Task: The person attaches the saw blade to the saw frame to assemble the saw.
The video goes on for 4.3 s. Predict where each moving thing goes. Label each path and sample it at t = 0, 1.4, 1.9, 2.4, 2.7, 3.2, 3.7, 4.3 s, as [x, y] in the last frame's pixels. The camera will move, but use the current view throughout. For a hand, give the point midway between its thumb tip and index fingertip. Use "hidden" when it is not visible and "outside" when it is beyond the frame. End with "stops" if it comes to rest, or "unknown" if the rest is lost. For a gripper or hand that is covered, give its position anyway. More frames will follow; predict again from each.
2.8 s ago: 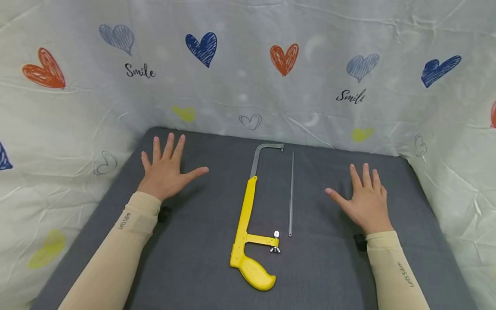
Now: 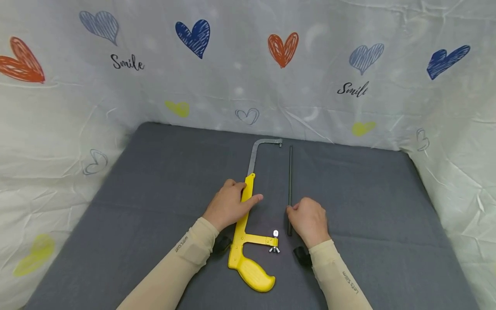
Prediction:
thin metal saw blade: [291, 189] [290, 189] [289, 190] [283, 189] [281, 189] stops
right hand: [275, 211] [274, 207] [273, 204] [267, 203] [265, 203] stops

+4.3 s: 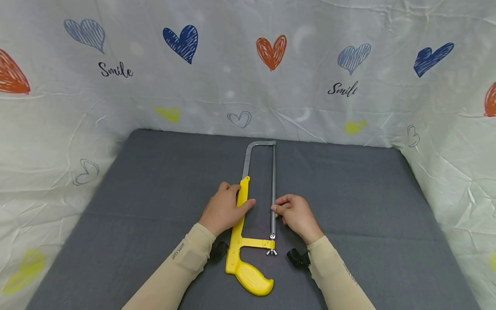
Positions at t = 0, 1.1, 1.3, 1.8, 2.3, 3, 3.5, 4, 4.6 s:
yellow hacksaw frame: [239, 220] [239, 219] [239, 220] [239, 220] [239, 220] [243, 189] [240, 214] [239, 214] [239, 220]
left hand: [231, 192] [232, 193] [232, 193] [231, 196] [230, 196] [240, 210] [252, 243] [252, 245] [226, 206]
right hand: [258, 204] [258, 206] [259, 206] [257, 208] [258, 208] [259, 208] [258, 208] [258, 209] [261, 220]

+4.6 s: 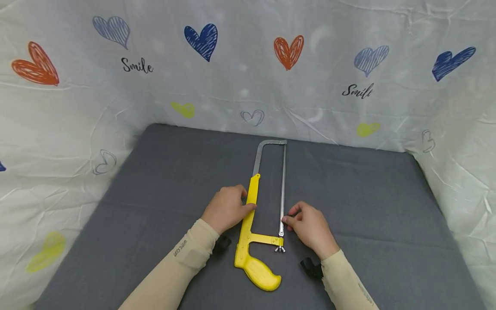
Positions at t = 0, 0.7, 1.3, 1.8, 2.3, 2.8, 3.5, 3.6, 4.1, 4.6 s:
right hand: [271, 217] [269, 250] [264, 249] [265, 246] [265, 246] [268, 247] [260, 251] [260, 249] [265, 250] [266, 250]

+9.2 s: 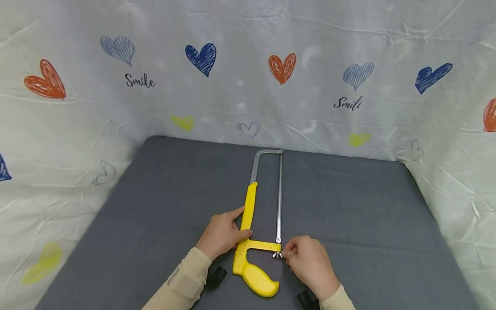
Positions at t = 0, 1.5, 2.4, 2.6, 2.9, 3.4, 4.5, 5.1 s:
right hand: [268, 253] [257, 255] [262, 254] [261, 256] [259, 255] [263, 256] [258, 254] [259, 254]

